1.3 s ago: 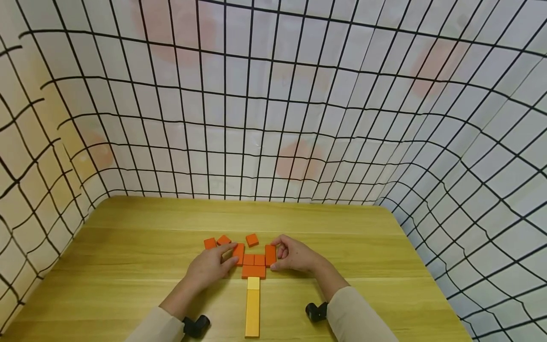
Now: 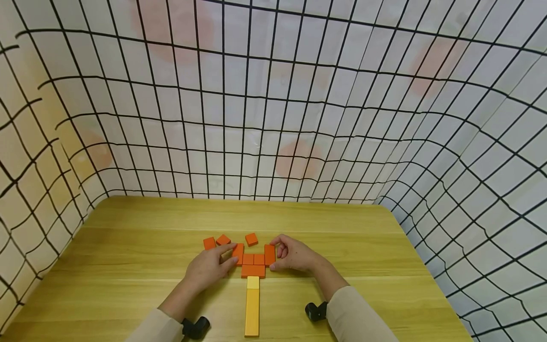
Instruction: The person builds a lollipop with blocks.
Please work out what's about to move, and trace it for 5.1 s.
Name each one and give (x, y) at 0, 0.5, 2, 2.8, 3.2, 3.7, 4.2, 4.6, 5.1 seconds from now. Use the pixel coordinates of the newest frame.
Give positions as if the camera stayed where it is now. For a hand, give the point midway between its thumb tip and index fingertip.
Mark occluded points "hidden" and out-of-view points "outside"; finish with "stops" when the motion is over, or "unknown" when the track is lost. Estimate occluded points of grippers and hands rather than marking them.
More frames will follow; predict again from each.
right hand: (274, 256) (274, 256) (271, 245) (258, 235) (256, 238) (257, 239) (257, 240) stops

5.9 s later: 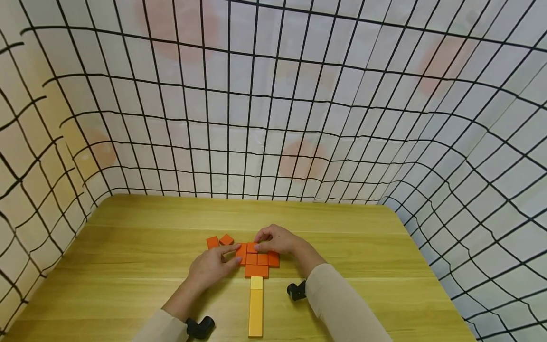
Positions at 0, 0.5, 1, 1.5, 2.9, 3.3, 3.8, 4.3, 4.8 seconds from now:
orange rectangular block: (213, 245) (213, 245) (213, 245) (213, 245) (213, 245) (213, 245) (213, 245) (212, 232) (212, 234)
left hand: (246, 251) (246, 251) (246, 251) (246, 250) (247, 251) (247, 250) (239, 245) (231, 241) (230, 243)
right hand: (258, 245) (258, 247) (258, 241) (268, 243) (277, 255) stops

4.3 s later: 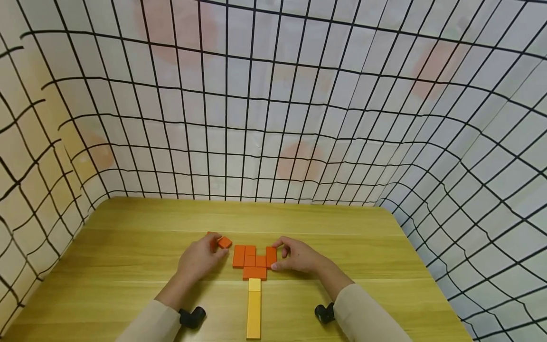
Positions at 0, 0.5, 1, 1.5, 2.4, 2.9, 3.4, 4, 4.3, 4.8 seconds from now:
small orange square block: (225, 242) (224, 242) (225, 244) (225, 244) (233, 242) (242, 246) (254, 247) (260, 251) stops
left hand: (229, 243) (228, 245) (227, 246) (228, 246) (235, 243) (245, 248) (255, 249) (262, 251) stops

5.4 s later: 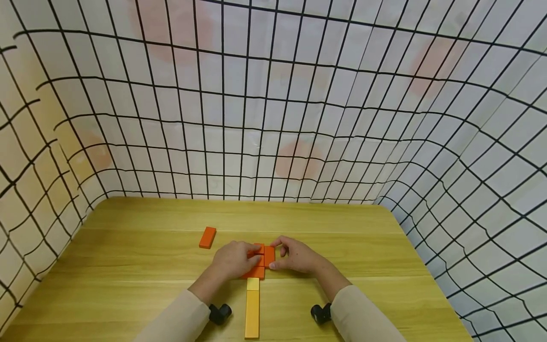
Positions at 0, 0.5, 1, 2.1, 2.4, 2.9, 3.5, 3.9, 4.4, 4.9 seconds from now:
left hand: (266, 252) (264, 254) (248, 244) (240, 251) (240, 251) (240, 252) (241, 251) (240, 252) (240, 251) (216, 238)

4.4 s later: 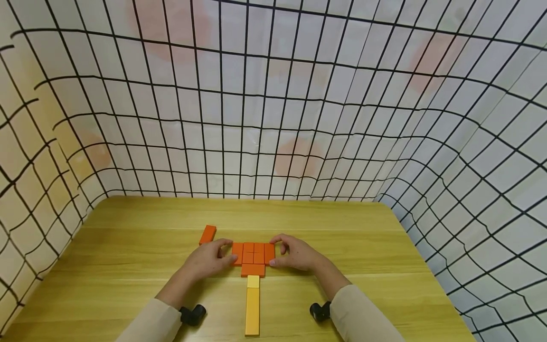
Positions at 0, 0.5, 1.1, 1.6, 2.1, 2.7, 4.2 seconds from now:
orange rectangular block: (208, 235) (208, 235) (208, 235) (211, 235) (214, 237) (217, 237) (253, 235)
left hand: (240, 249) (216, 237) (209, 242) (208, 239) (210, 239) (212, 241) (250, 235)

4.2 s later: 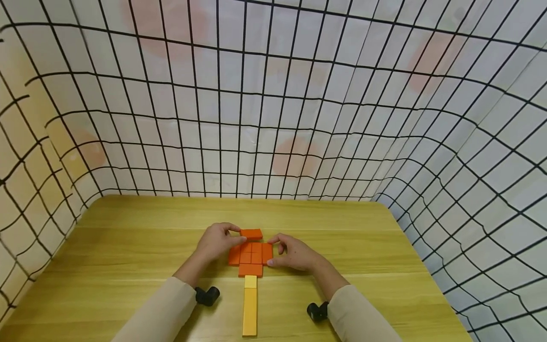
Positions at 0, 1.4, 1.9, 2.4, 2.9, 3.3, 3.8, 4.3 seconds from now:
left hand: (247, 235) (248, 235) (248, 235) (248, 235) (244, 231) (238, 248) stops

